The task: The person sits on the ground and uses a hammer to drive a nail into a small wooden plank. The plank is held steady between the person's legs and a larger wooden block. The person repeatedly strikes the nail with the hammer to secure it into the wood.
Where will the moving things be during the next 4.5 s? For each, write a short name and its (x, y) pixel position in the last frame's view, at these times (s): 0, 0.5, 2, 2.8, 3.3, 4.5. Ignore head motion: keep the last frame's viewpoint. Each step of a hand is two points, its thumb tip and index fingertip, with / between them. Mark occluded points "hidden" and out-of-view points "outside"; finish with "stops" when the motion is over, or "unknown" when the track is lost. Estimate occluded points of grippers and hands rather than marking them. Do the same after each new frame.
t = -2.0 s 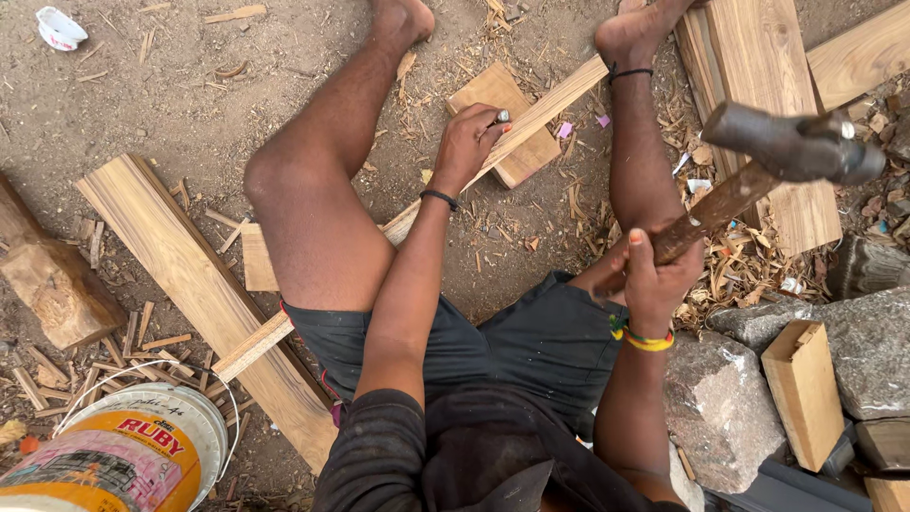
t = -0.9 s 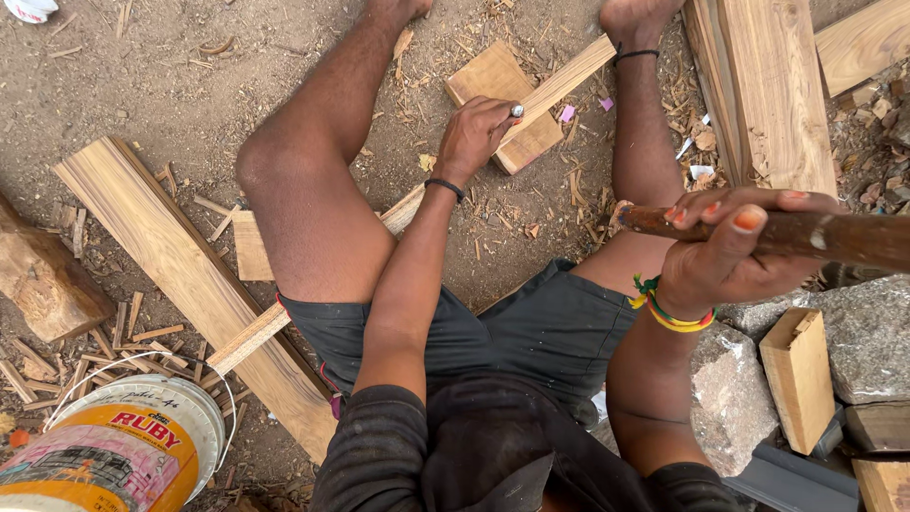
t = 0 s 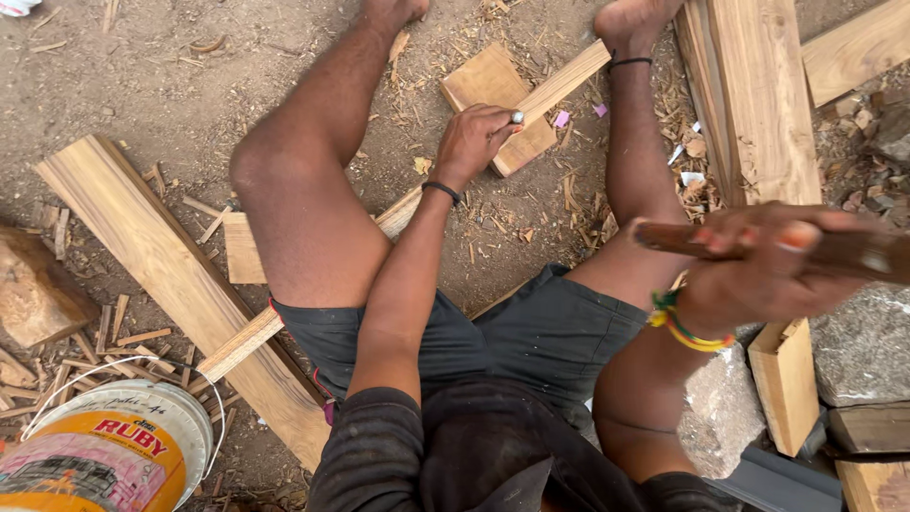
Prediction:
hammer with wooden handle: (846, 253) (588, 157) (825, 218) (737, 155) (743, 176) (577, 164)
metal chisel: (513, 121) (519, 122) (515, 96) (519, 111) (521, 109) (524, 121)
left hand: (516, 128)/(517, 120) (520, 127)/(521, 119) (519, 105)/(520, 96) (518, 115)/(523, 111) (523, 119)/(525, 108) (525, 132)/(527, 121)
right hand: (791, 228)/(803, 215) (578, 201)/(597, 199) (720, 199)/(744, 198) (665, 177)/(688, 173) (647, 191)/(675, 182) (576, 208)/(599, 209)

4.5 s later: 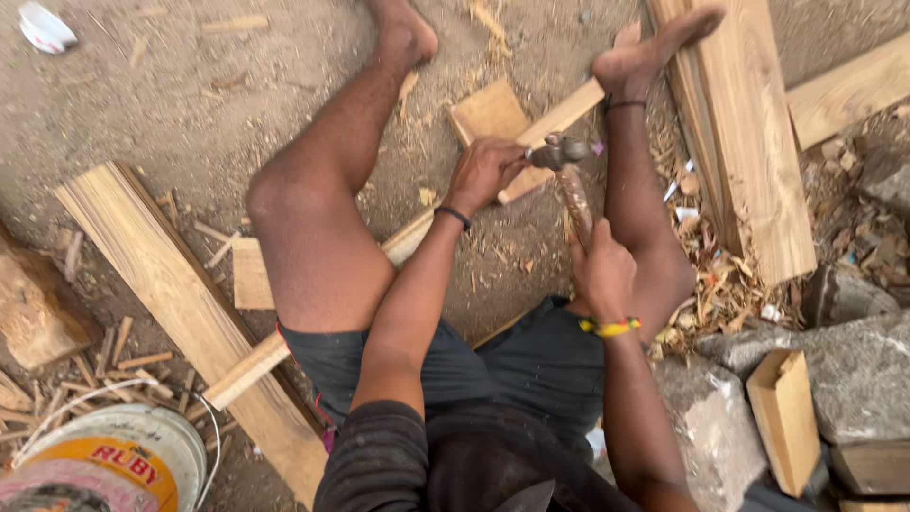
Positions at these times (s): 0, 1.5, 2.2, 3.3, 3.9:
hammer with wooden handle: (574, 195) (664, 181) (584, 175) (606, 188) (768, 198)
metal chisel: (523, 156) (514, 132) (521, 142) (495, 124) (513, 125)
left hand: (524, 166)/(526, 156) (517, 141)/(520, 132) (522, 152)/(524, 143) (502, 132)/(505, 123) (517, 133)/(518, 125)
right hand: (575, 236)/(597, 237) (618, 215)/(630, 217) (571, 219)/(587, 221) (587, 224)/(598, 224) (682, 192)/(698, 190)

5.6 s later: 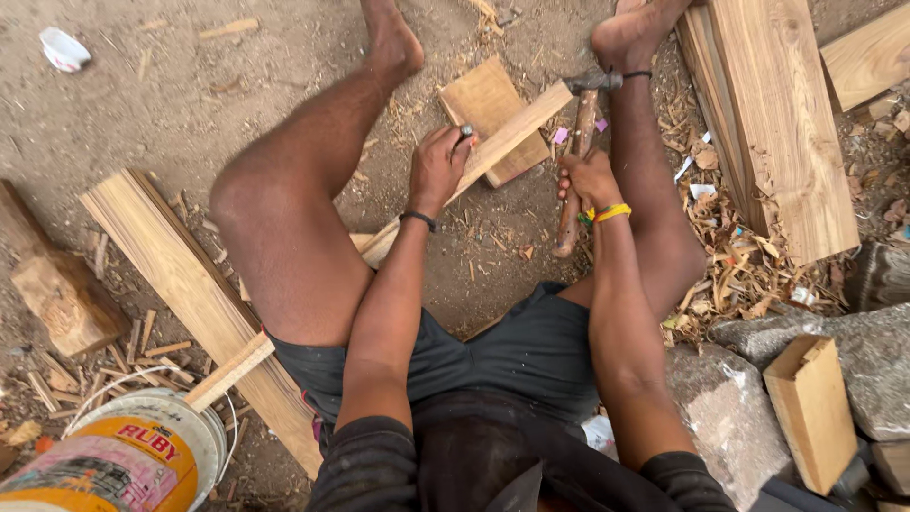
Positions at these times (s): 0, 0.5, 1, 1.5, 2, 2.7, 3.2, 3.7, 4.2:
hammer with wooden handle: (582, 139) (577, 167) (585, 171) (619, 192) (767, 227) (668, 204) (540, 179) (656, 220) (638, 203)
metal chisel: (464, 135) (478, 133) (483, 131) (490, 140) (492, 142) (485, 141) (491, 145) (488, 152) (496, 151)
left hand: (470, 141)/(468, 136) (483, 140)/(481, 134) (487, 139)/(490, 126) (492, 148)/(492, 135) (496, 150)/(496, 136) (489, 150)/(490, 139) (497, 155)/(498, 143) (490, 155)/(493, 146) (499, 161)/(500, 153)
right hand: (563, 159)/(566, 167) (564, 170)/(569, 176) (562, 198)/(569, 193) (574, 223)/(589, 216) (652, 209)/(701, 197) (598, 229)/(635, 213) (555, 222)/(576, 212) (585, 244)/(607, 234) (571, 237)/(599, 228)

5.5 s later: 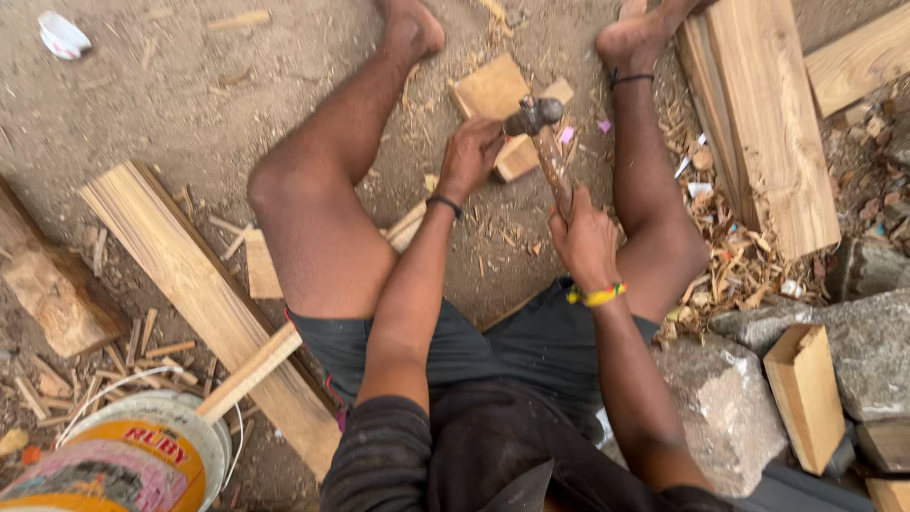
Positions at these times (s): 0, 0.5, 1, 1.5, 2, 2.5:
hammer with wooden handle: (550, 161) (754, 215) (568, 178) (785, 214) (596, 179) (667, 197)
metal chisel: (503, 132) (510, 141) (516, 147) (504, 135) (512, 143) (497, 122)
right hand: (555, 215)/(573, 201) (642, 222)/(665, 215) (577, 215)/(597, 207) (654, 223)/(679, 215) (586, 220)/(607, 216) (612, 229)/(627, 220)

